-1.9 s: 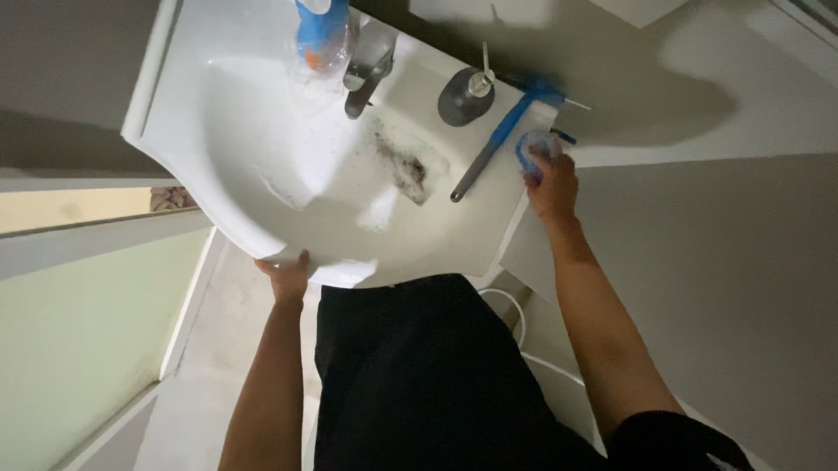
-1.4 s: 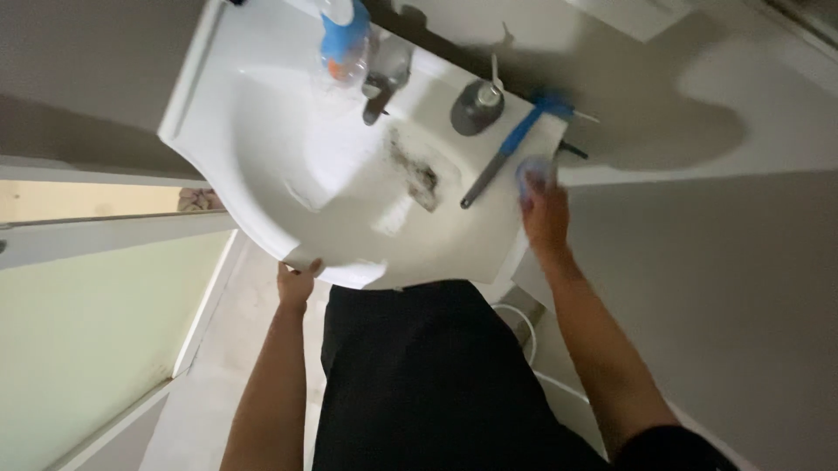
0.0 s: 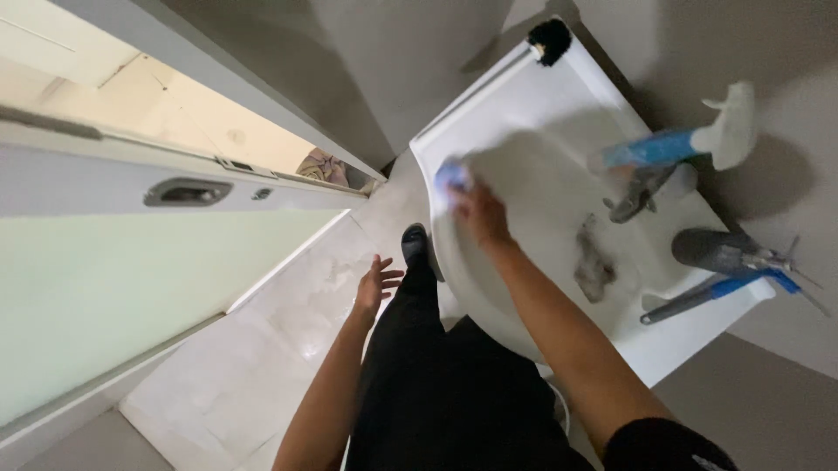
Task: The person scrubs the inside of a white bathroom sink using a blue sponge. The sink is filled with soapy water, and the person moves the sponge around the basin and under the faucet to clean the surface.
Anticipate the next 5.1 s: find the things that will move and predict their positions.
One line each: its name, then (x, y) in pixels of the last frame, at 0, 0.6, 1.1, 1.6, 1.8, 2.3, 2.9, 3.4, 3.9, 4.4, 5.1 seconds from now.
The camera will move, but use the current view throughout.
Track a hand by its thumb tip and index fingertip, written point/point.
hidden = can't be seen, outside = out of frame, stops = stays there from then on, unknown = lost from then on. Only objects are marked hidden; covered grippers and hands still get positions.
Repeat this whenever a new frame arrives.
blue scrubbing sponge: (453, 179) (483, 139) (525, 109) (546, 250) (524, 228) (562, 314) (623, 341) (589, 309) (537, 269) (513, 197) (507, 201)
left hand: (373, 254)/(390, 261) (377, 220)/(383, 231) (360, 235)/(366, 243) (360, 228)/(362, 231) (365, 248)/(364, 250) (436, 241)/(434, 248) (455, 254)/(428, 244) (442, 254)/(421, 246) (425, 190)/(427, 204) (411, 160)/(417, 174) (409, 162)/(419, 172)
right hand: (454, 208)/(446, 186) (481, 166)/(476, 145) (511, 136)/(516, 109) (532, 257)/(557, 252) (512, 231)/(531, 221) (554, 321)/(560, 309) (626, 357)/(613, 339) (590, 325)/(585, 313) (534, 281)/(533, 264) (501, 207)/(514, 180) (493, 211)/(508, 188)

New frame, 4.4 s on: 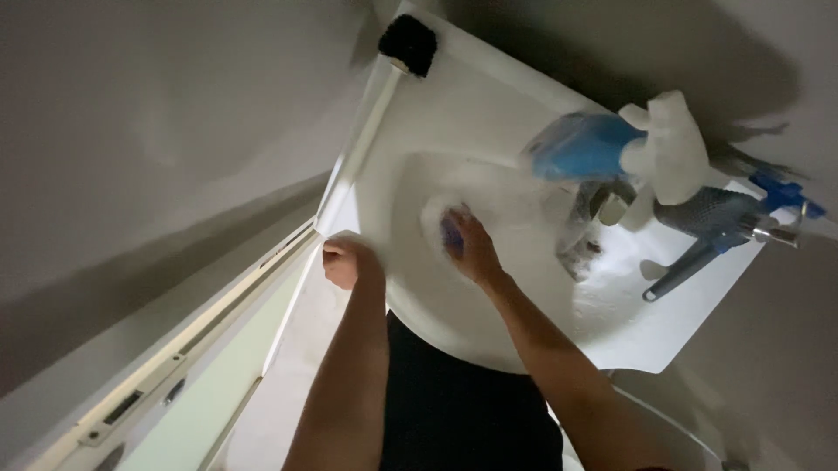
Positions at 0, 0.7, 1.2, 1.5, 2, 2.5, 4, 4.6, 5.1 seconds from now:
blue scrubbing sponge: (453, 230) (449, 234) (420, 245) (474, 220) (486, 219) (418, 220) (462, 232) (458, 232) (487, 232)
right hand: (445, 246)/(446, 211) (439, 250)/(444, 219) (416, 263)/(424, 233) (460, 239)/(473, 217) (476, 232)/(493, 212) (407, 239)/(425, 210) (464, 251)/(463, 230) (463, 248)/(453, 229) (478, 250)/(488, 231)

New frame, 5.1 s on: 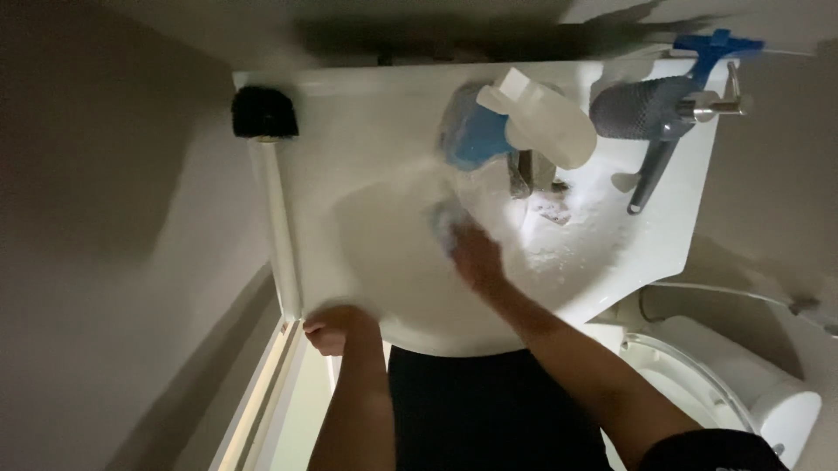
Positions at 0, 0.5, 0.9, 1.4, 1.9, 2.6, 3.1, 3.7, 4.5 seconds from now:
blue scrubbing sponge: (449, 226) (404, 219) (451, 240) (479, 195) (374, 226) (460, 256) (474, 302) (512, 305) (532, 212)
left hand: (303, 329)/(327, 316) (300, 331)/(319, 315) (302, 326)/(325, 317) (300, 328)/(326, 319) (302, 326)/(325, 317) (301, 327)/(324, 319) (304, 326)/(326, 316) (321, 304)/(319, 311) (415, 353)/(420, 344)
right hand: (449, 248)/(450, 224) (404, 256)/(403, 232) (452, 256)/(449, 235) (469, 200)/(488, 182) (359, 237)/(382, 201) (467, 277)/(461, 250) (484, 316)/(473, 297) (525, 316)/(508, 302) (543, 239)/(536, 223)

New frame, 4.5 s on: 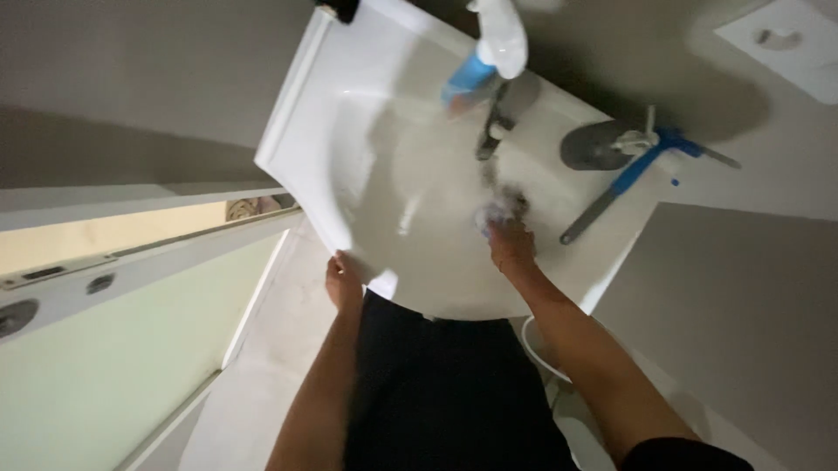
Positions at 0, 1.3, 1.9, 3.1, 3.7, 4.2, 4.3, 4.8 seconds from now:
blue scrubbing sponge: (494, 217) (425, 171) (422, 162) (420, 145) (426, 142) (418, 161) (398, 183) (407, 143)
left hand: (339, 254)/(347, 259) (272, 176)/(291, 182) (271, 183)/(289, 189) (276, 187)/(291, 191) (272, 182)/(289, 187) stops
right hand: (491, 243)/(492, 228) (403, 177)/(427, 153) (407, 175)/(434, 149) (403, 147)/(444, 136) (411, 147)/(437, 133) (411, 174)/(435, 140) (396, 205)/(408, 173) (396, 152)/(414, 133)

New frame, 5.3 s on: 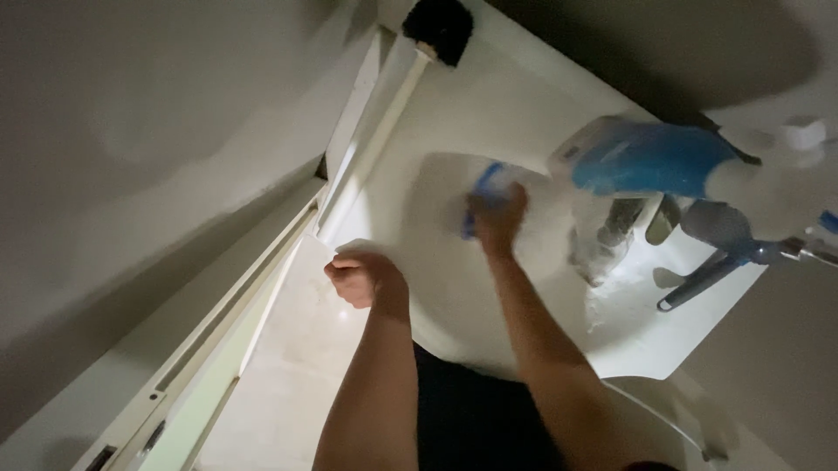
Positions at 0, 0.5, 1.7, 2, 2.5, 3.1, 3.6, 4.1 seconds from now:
blue scrubbing sponge: (487, 198) (470, 207) (517, 214) (511, 218) (428, 251) (453, 207) (476, 281) (515, 341)
left hand: (333, 261)/(349, 259) (333, 266)/(350, 261) (334, 263)/(352, 261) (333, 264)/(352, 263) (332, 261)/(343, 257) (334, 261)/(351, 260) (333, 258)/(347, 254) (333, 242)/(338, 242)
right hand: (470, 194)/(504, 185) (453, 218)/(473, 214) (511, 222)/(524, 204) (499, 230)/(518, 203) (419, 275)/(426, 238) (449, 226)/(466, 195) (481, 297)/(490, 272) (505, 362)/(520, 339)

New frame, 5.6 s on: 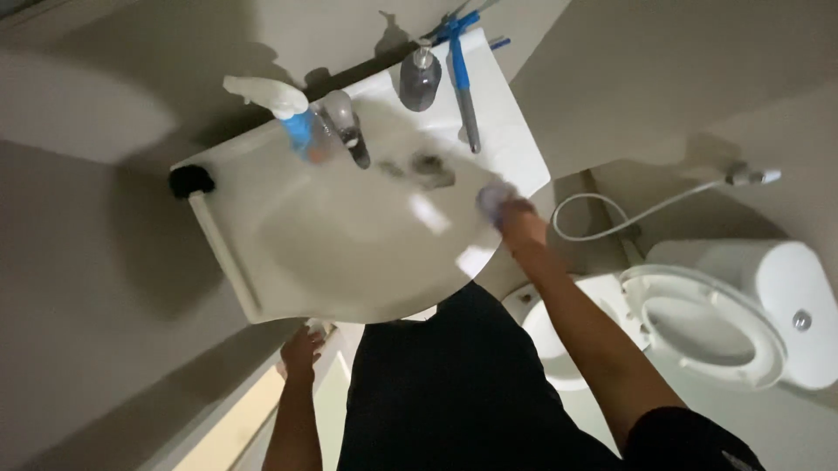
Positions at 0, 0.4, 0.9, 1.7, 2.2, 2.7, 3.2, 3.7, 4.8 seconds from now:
blue scrubbing sponge: (495, 203) (510, 157) (502, 100) (519, 131) (429, 250) (368, 256) (363, 191) (404, 258) (407, 276)
left hand: (298, 325)/(309, 326) (340, 327)/(350, 325) (378, 361)/(383, 357) (381, 328)/(383, 329) (353, 366)/(357, 366) (323, 420)/(331, 423) (295, 403)/(307, 398) (290, 347)/(298, 345) (245, 316)/(244, 323)
right hand: (500, 223)/(503, 211) (522, 168)/(516, 158) (504, 122)/(508, 101) (529, 154)/(522, 130) (444, 253)/(440, 240) (379, 248)/(373, 244) (365, 201)/(364, 193) (408, 263)/(409, 249) (417, 275)/(420, 267)

